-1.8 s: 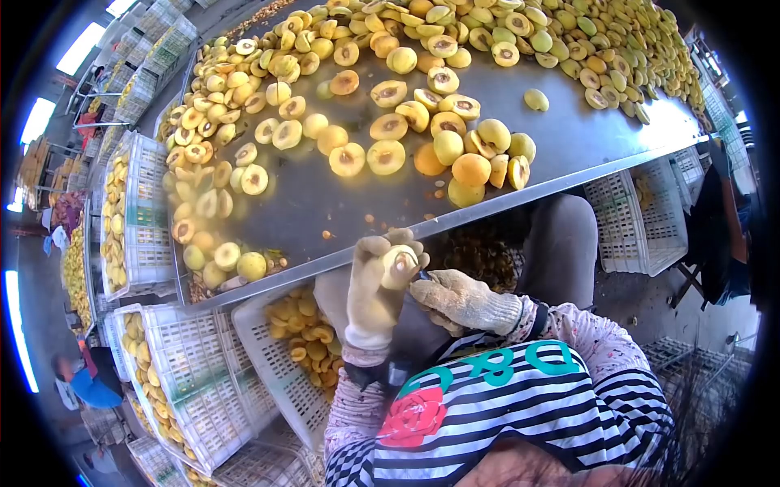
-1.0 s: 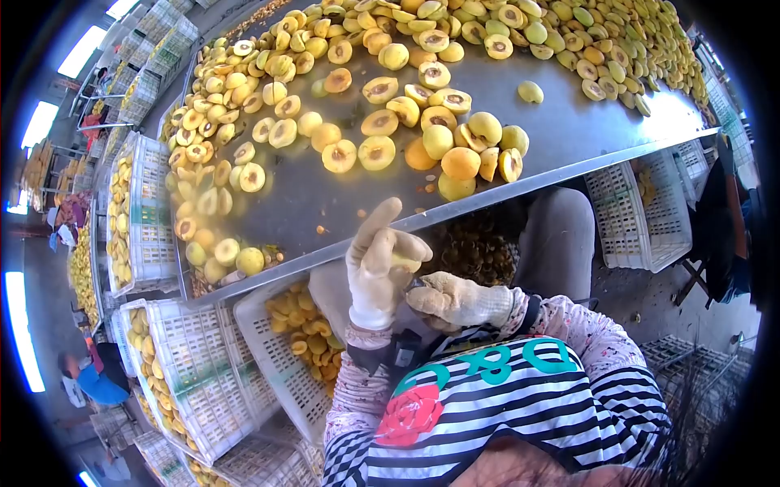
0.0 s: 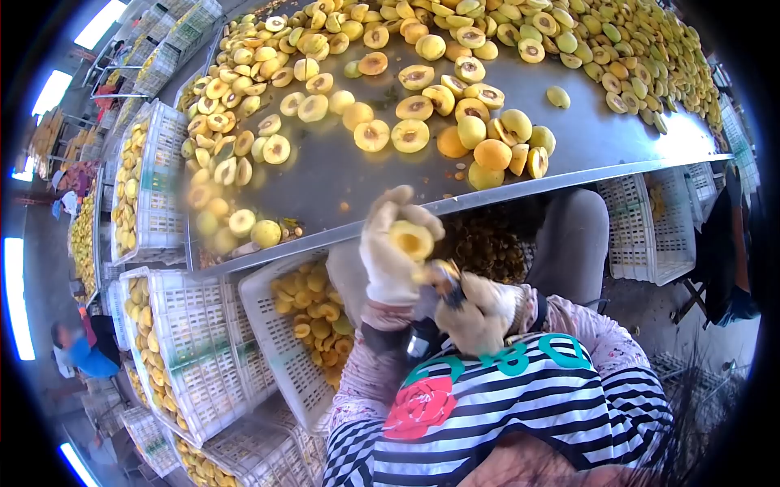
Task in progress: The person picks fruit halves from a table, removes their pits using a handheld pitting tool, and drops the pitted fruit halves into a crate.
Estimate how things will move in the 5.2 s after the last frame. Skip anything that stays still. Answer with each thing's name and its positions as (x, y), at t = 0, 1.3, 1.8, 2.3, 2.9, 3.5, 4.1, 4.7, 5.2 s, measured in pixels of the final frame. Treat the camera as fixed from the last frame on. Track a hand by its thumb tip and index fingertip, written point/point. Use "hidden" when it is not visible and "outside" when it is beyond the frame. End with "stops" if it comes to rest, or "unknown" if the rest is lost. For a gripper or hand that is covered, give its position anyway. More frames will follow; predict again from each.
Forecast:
metal loop pitting tool: (447, 285) (535, 217) (504, 223) (448, 251) (439, 270) (485, 279) (515, 228) (450, 267) (447, 293)
yellow peach half: (372, 135) (372, 135) (376, 131) (437, 230) (428, 249) (436, 249) hidden hidden hidden
yellow peach half: (409, 135) (409, 135) (409, 135) (409, 135) (409, 135) (409, 135) (453, 173) (451, 245) (459, 276)
left hand: (388, 206)/(405, 192) (399, 201)/(390, 200) (381, 133)/(370, 116) (412, 208)/(439, 204) (404, 216)/(426, 205) (428, 209)/(449, 201) (464, 167)/(457, 148) (426, 212)/(459, 229) (450, 238)/(469, 274)
right hand: (464, 273)/(470, 311) (531, 237)/(529, 259) (502, 247)/(506, 264) (447, 265)/(443, 273) (429, 286)/(429, 288) (505, 282)/(512, 312) (513, 249)/(515, 273) (441, 284)/(439, 285) (456, 296)/(463, 326)

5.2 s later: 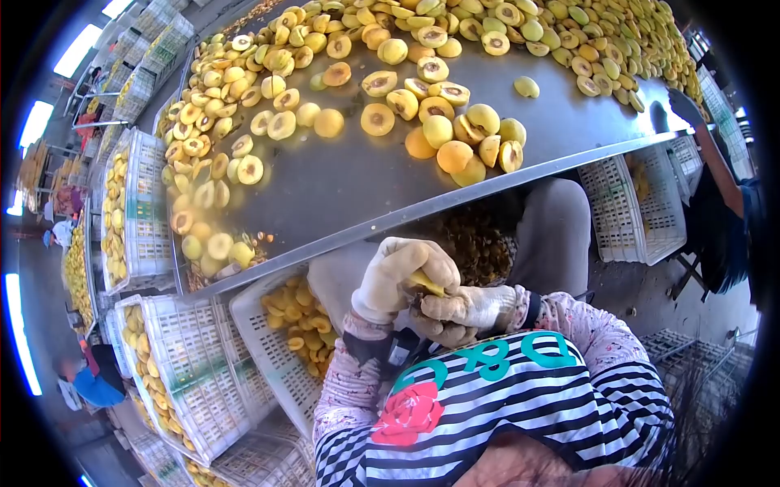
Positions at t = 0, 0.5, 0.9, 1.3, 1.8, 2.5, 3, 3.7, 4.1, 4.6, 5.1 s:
metal loop pitting tool: (418, 300) (448, 232) (488, 217) (464, 235) (413, 263) (414, 276) (399, 279) (492, 217) (463, 244) (423, 262) (419, 275)
orange peach half: (419, 144) (419, 144) (423, 150) (410, 221) (395, 245) (403, 254) (393, 253) hidden hidden hidden hidden
orange-yellow peach half: (455, 157) (455, 157) (455, 157) (455, 157) (455, 157) (455, 157) (455, 157) (452, 174) (438, 227) (407, 240) (408, 255)
left hand: (413, 246)/(436, 279) (329, 262)/(327, 253) (429, 158)/(419, 129) (398, 215)/(410, 186) (368, 229)/(397, 217) (376, 244)/(406, 236) (360, 231)/(406, 232) (459, 178)/(443, 158) (419, 199)/(445, 196) (373, 219)/(410, 211) (382, 231)/(403, 224)
right hand: (426, 302)/(439, 330) (454, 240)/(459, 277) (485, 235)/(491, 263) (466, 255)/(473, 278) (406, 276)/(409, 301) (405, 291)/(409, 300) (414, 264)/(429, 308) (493, 229)/(484, 264) (459, 255)/(470, 283) (413, 275)/(419, 293) (407, 288)/(414, 298)

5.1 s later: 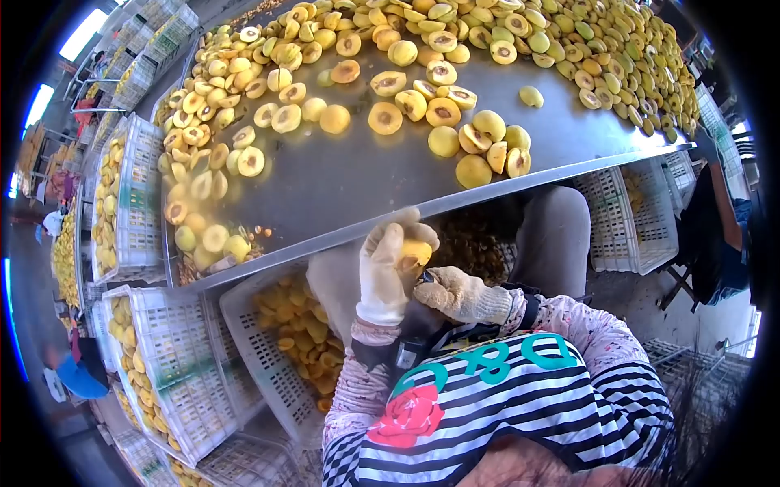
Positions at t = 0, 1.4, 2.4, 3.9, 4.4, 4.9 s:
metal loop pitting tool: (423, 275) (514, 219) (410, 268) (421, 292) (403, 304) (425, 295)
greenish yellow peach half: (473, 172) (477, 165) (396, 252) (420, 274) (374, 263) hidden
left hand: (391, 227)/(413, 221) (497, 173)/(468, 143) (367, 236)/(387, 221) (420, 252)/(441, 227) (340, 233)/(348, 208) (306, 277)/(301, 258)
right hand: (412, 287)/(417, 298) (507, 237)/(504, 262) (398, 283)/(405, 300) (417, 303)/(438, 329) (408, 316)/(428, 334) (421, 312)/(426, 316)

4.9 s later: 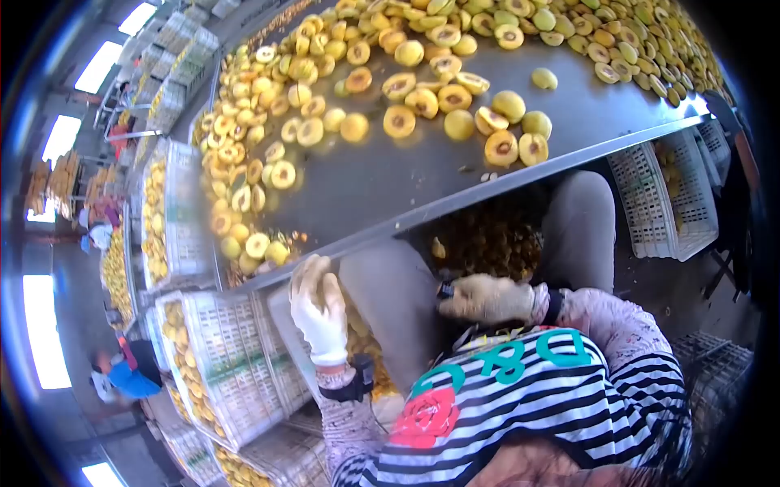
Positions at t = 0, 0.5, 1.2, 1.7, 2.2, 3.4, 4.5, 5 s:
metal loop pitting tool: (444, 290) (513, 213) (462, 244) (459, 195) (432, 261) (430, 269) (430, 280) (454, 270)
golden peach half: (399, 122) (400, 119) (441, 227) (423, 239) (409, 246) (407, 249) (415, 266) (369, 299)
left hand: (329, 277)/(324, 261) (415, 128)/(409, 109) (438, 227)/(440, 200) (424, 251)/(414, 216) (380, 233)/(397, 226) (395, 241)/(417, 226) (386, 246)/(420, 251) (349, 276)/(373, 278)
right hand: (438, 306)/(447, 309) (509, 230)/(504, 244) (457, 255)/(461, 275) (453, 216)/(452, 233) (419, 275)/(430, 288) (421, 287)/(432, 306) (449, 262)/(464, 302) (475, 264)/(480, 310)

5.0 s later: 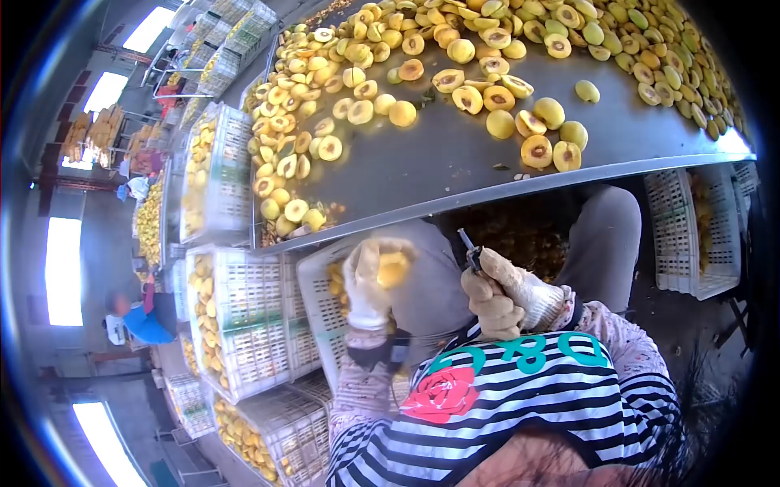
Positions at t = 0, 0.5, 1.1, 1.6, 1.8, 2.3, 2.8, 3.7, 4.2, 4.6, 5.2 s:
metal loop pitting tool: (472, 252) (569, 209) (482, 228) (450, 239) (448, 240) (425, 264) (478, 219) (565, 212) (495, 225) (465, 238) (467, 273)
yellow peach half: (536, 151) (539, 151) (469, 210) (439, 217) (437, 219) (427, 241) hidden hidden hidden hidden hidden
yellow peach half: (567, 156) (567, 156) (567, 156) (567, 156) (567, 156) (567, 156) (567, 156) (542, 178) (472, 211) (451, 221) (451, 230)
left hand: (376, 244)/(398, 251) (534, 147)/(527, 129) (443, 185)/(468, 184) (415, 198)/(435, 196) (414, 202)/(429, 192) (411, 225)/(434, 206) (371, 231)/(371, 218) (564, 153)/(567, 144) (443, 174)/(478, 176) (424, 188)/(451, 182) (444, 196)/(466, 188)
right hand: (492, 251)/(490, 294) (565, 222)/(551, 245) (478, 236)/(476, 261) (438, 246)/(446, 265) (438, 250)/(449, 276) (430, 257)/(443, 295) (484, 227)/(479, 262) (576, 212)/(558, 233) (483, 238)/(484, 250) (449, 247)/(457, 249) (470, 283)/(488, 301)

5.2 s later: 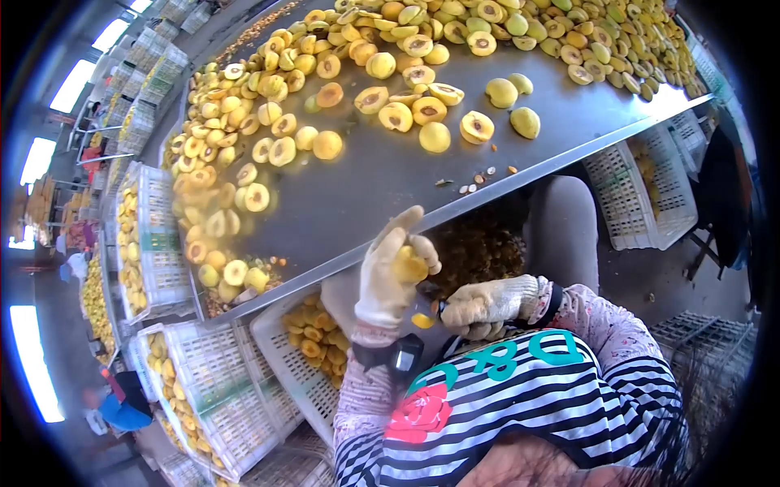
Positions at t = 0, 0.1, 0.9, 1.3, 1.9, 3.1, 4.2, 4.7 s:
metal loop pitting tool: (440, 308) (436, 278) (507, 218) (467, 249) (432, 287) (438, 284) (429, 264) (461, 234)
yellow peach half: (409, 265) (380, 282) hidden hidden hidden hidden hidden hidden
yellow peach half: (435, 136) (435, 136) (459, 200) (435, 245) (402, 262) (432, 269) hidden hidden
golden yellow peach half: (328, 145) (328, 145) (328, 145) (328, 145) (328, 145) (328, 145) (328, 145) (388, 184)
left hand: (396, 233)/(418, 218) (378, 261)/(388, 248) (474, 185)/(476, 162) (422, 225)/(445, 217) (372, 250)/(399, 236) (423, 248)/(442, 231) (300, 202)/(304, 189) (393, 169)/(390, 162)
right hand: (446, 318)/(470, 330) (448, 291)/(469, 312) (506, 237)/(510, 264) (460, 260)/(450, 264) (422, 311)/(423, 303) (429, 307)/(439, 314) (433, 276)/(448, 299) (465, 252)/(465, 272)

